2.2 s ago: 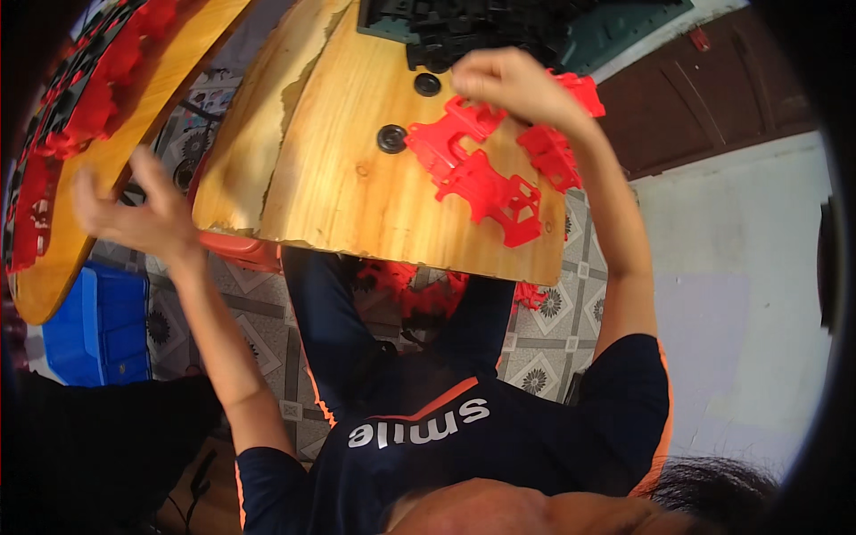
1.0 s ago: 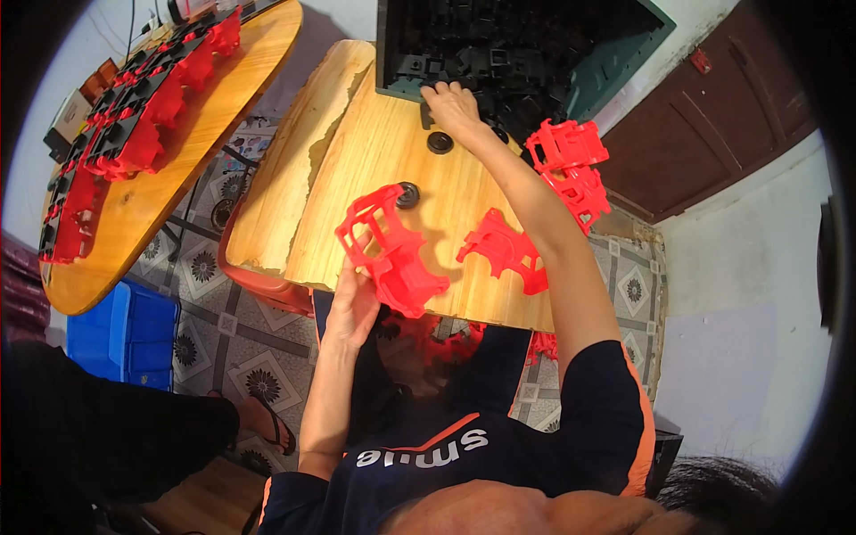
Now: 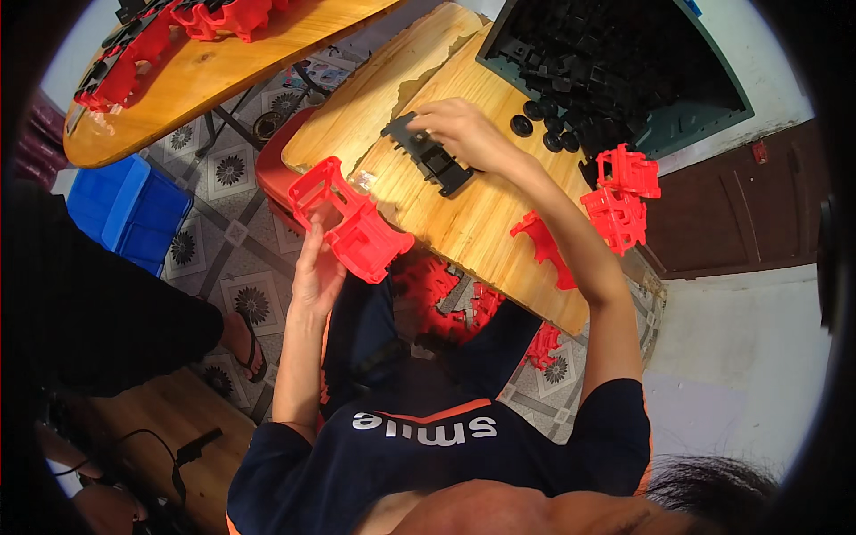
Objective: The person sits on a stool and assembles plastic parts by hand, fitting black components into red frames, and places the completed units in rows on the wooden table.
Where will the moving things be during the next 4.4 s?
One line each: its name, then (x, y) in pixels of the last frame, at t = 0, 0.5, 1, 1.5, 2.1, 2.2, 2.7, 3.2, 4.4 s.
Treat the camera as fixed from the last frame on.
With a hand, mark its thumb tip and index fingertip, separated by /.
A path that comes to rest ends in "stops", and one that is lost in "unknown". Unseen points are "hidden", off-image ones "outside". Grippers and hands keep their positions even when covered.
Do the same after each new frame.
red plastic frame: (349, 222) (358, 209) (378, 219) (379, 228) (423, 219) (420, 191) (426, 179) (174, 72) (114, 90)
black plastic chassis: (429, 152) (449, 153) (403, 196) (400, 214) (425, 218) (414, 191) (423, 176) (166, 50) (99, 77)
red plastic frame: (544, 247) (544, 247) (544, 247) (544, 247) (544, 247) (544, 247) (544, 247) (544, 247) (467, 252)
left hand: (312, 225)/(325, 205) (321, 213)/(326, 190) (364, 215)/(355, 176) (380, 217)/(344, 172) (377, 188)/(383, 169) (367, 169)/(377, 152) (426, 193)/(371, 153) (182, 44)/(148, 68) (482, 254)/(476, 211)
right hand: (434, 135)/(418, 129) (466, 144)/(464, 133) (422, 225)/(447, 218) (413, 228)/(438, 211) (412, 184)/(413, 143) (475, 190)/(467, 143) (467, 208)/(472, 160) (466, 220)/(458, 173) (532, 182)/(517, 161)

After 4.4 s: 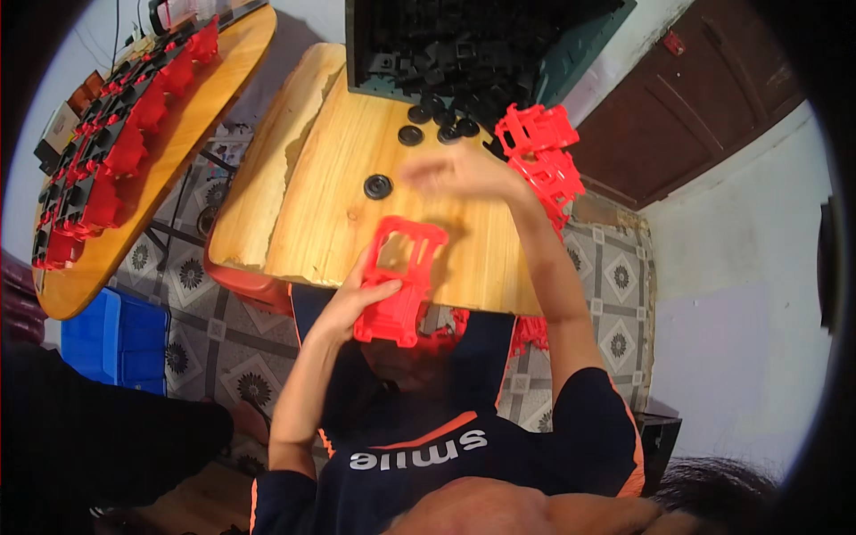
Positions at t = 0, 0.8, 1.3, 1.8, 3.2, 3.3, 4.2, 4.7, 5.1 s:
red plastic frame: (400, 281) (329, 278) (340, 280) (346, 292) (373, 284) (375, 287) (313, 250) (63, 357) (63, 292)
black plastic chassis: hidden (431, 219) (431, 239) (378, 282) (376, 292) (378, 295) (305, 266) (47, 367) (42, 291)
left hand: (401, 282)/(390, 240) (286, 276)/(320, 266) (307, 278)/(308, 255) (329, 279)/(321, 247) (373, 289)/(334, 231) (365, 281)/(333, 226) (363, 301)/(227, 238) (75, 287)/(66, 291) (66, 234)/(64, 275)
right hand: (426, 191)/(402, 177) (453, 229)/(450, 225) (431, 266)/(431, 250) (406, 308)/(394, 296) (378, 225)/(361, 202) (378, 229)/(365, 191) (396, 282)/(367, 203) (399, 258)/(384, 239) (389, 266)/(377, 248)

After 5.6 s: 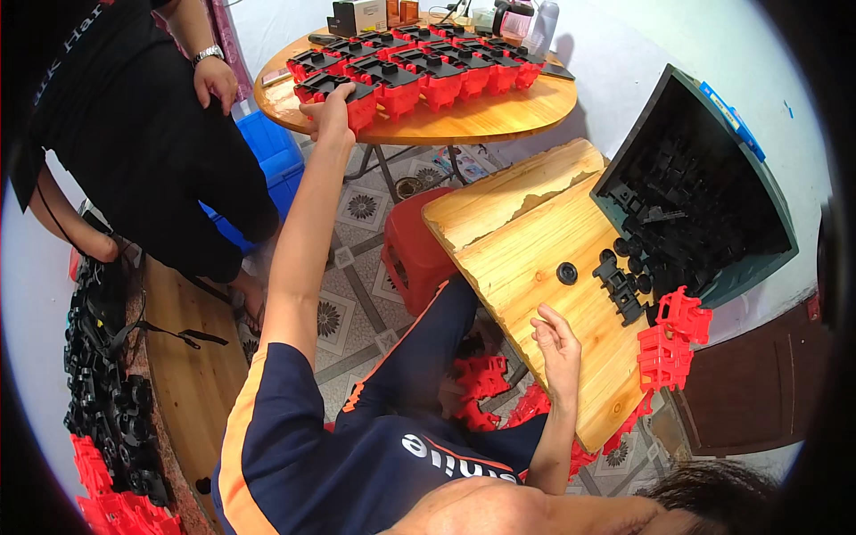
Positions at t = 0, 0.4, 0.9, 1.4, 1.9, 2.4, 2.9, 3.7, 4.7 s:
red plastic frame: (683, 316) (683, 316) (683, 316) (683, 316) (686, 316) (579, 306) (529, 299) (499, 300) (515, 304)
black plastic chassis: (619, 288) (619, 288) (619, 288) (619, 288) (619, 288) (619, 288) (619, 288) (600, 303) (556, 313)
left hand: (350, 89)/(306, 106) (343, 81)/(309, 88) (370, 100)/(316, 87) (361, 97)/(303, 91) (484, 254)/(467, 216) (558, 340)/(539, 264) (517, 311)/(502, 275) (481, 281)/(498, 279) (497, 288)/(497, 267)
right hand: (540, 326)/(541, 308) (538, 330)/(540, 311) (570, 372)/(586, 352) unknown

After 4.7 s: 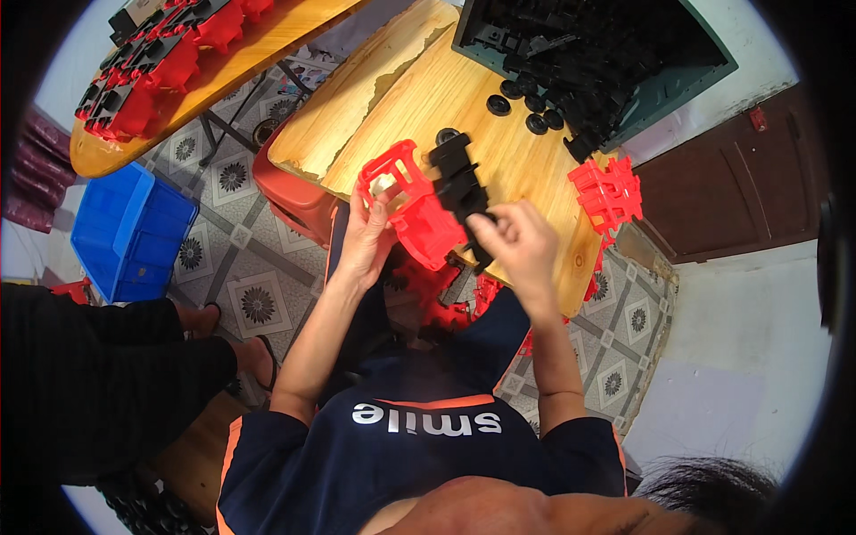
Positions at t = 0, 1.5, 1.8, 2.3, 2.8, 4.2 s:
red plastic frame: (412, 205) (431, 213) (419, 190) (122, 190) (77, 137) hidden
black plastic chassis: (463, 195) (427, 212) (420, 192) (137, 205) (65, 130) hidden
left hand: (379, 200)/(374, 171) (403, 182)/(402, 159) (417, 198)/(378, 161) (193, 196)/(105, 205) (68, 118)/(59, 143) (37, 165)/(39, 151)
right hand: (474, 220)/(494, 212) (455, 179)/(446, 156) (455, 221)/(451, 179) (449, 212)/(443, 135) (479, 233)/(484, 210) (458, 229)/(466, 207)

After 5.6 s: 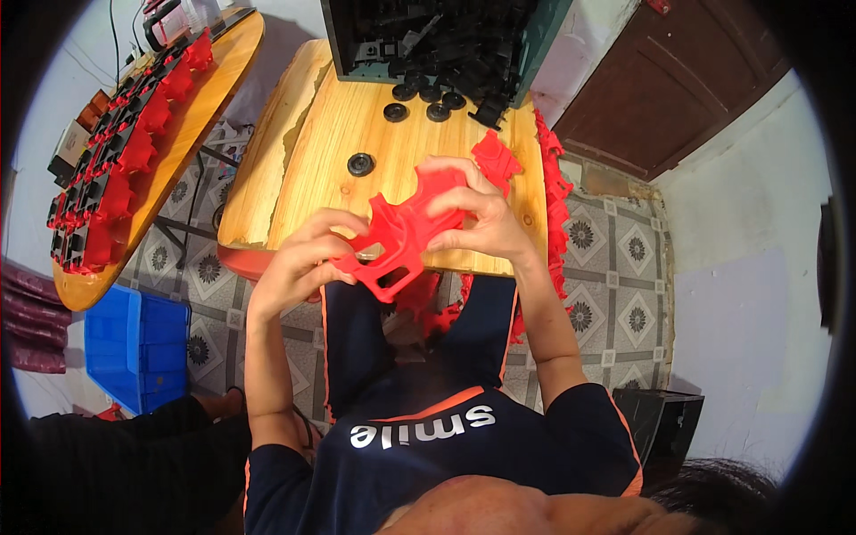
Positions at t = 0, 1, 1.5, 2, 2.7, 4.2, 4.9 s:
red plastic frame: (408, 230) (299, 282) (311, 266) (295, 267) (302, 263) (298, 243) (41, 337)
black plastic chassis: hidden (430, 133) (397, 202) (392, 182) (313, 249) (303, 241) (42, 318)
left hand: (353, 271)/(352, 243) (270, 295)/(282, 266) (284, 276)/(292, 255) (258, 278)/(276, 250) (277, 256)/(291, 231) (334, 265)/(255, 234) (46, 306)/(34, 342)
right hand: (430, 251)/(428, 205) (454, 123)/(459, 97) (408, 180)/(396, 161) (416, 186)/(407, 166) (342, 281)/(334, 261) (337, 245)/(329, 201) (347, 236)/(335, 208)

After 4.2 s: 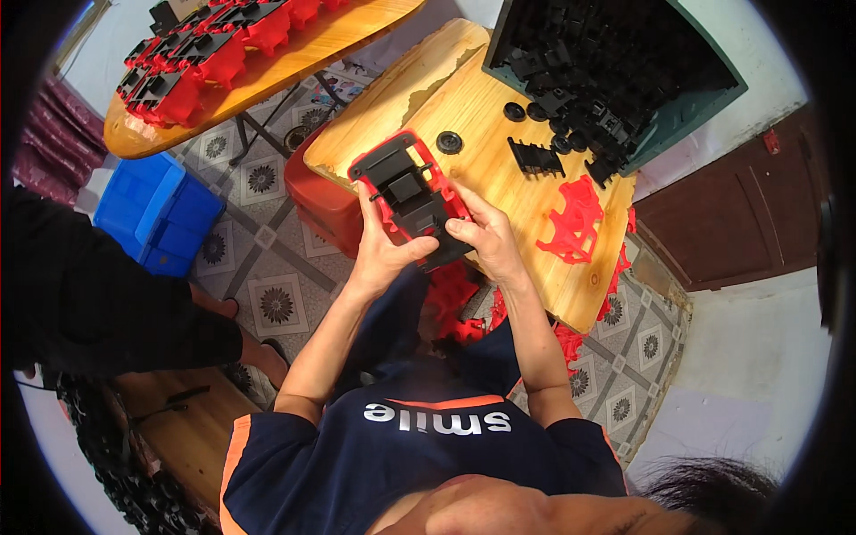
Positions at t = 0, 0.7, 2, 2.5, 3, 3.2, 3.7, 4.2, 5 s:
red plastic frame: (412, 201) (82, 151) hidden hidden hidden hidden hidden hidden hidden
black plastic chassis: (412, 201) (79, 141) hidden hidden hidden hidden hidden hidden hidden
red plastic frame: (574, 221) (574, 221) (574, 221) (574, 221) (568, 232) (568, 234) (533, 186) (474, 190) (481, 224)
black plastic chassis: (536, 158) (536, 158) (536, 158) (524, 162) (621, 241) (620, 253) (575, 232) (572, 222) (494, 210)
left hand: (438, 239)/(361, 169) (91, 130)/(57, 163) (110, 125)/(107, 119) (514, 209)/(511, 184) (558, 263)/(553, 230) (558, 253)/(556, 227) (503, 223)/(454, 178) (420, 181)/(423, 143) (448, 198)/(462, 162)
right hand: (449, 222)/(448, 175) (466, 220)/(450, 185) (511, 176)/(523, 157) (546, 166)/(541, 150) (607, 245)/(615, 241) (608, 248)/(611, 246) (565, 229)/(569, 223) (575, 258)/(594, 238) (514, 249)/(526, 233)

